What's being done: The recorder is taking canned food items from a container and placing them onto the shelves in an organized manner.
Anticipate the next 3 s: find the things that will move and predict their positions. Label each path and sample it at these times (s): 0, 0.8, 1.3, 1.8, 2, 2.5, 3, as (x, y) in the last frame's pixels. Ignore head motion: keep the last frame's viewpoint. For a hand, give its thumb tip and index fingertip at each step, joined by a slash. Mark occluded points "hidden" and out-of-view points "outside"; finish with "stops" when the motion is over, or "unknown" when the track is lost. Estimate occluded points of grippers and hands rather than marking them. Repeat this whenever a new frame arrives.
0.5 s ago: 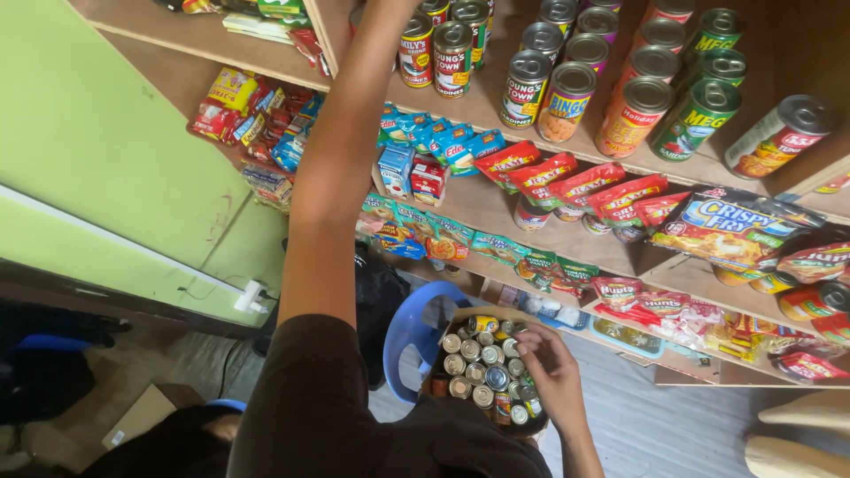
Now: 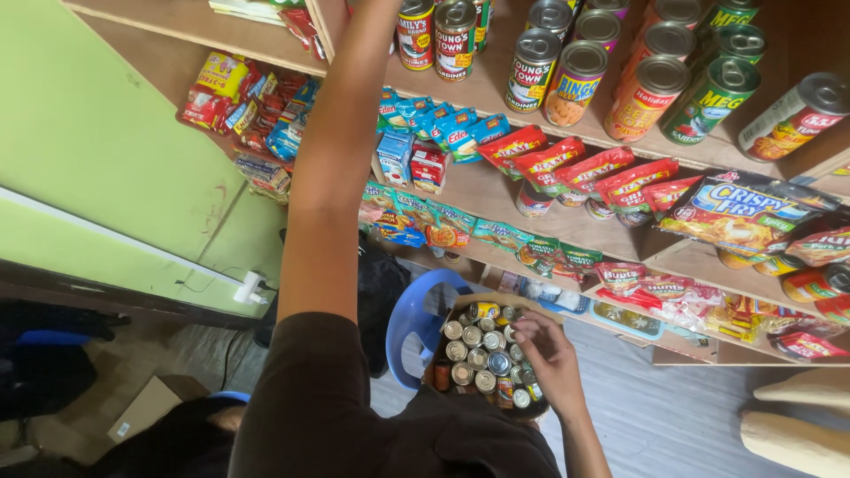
right hand: (520, 338)/(523, 315) (535, 357)/(530, 353) (533, 365)/(530, 366) (544, 369)/(544, 364) (548, 371)/(546, 368) (552, 381)/(552, 376) (559, 388)/(558, 378)

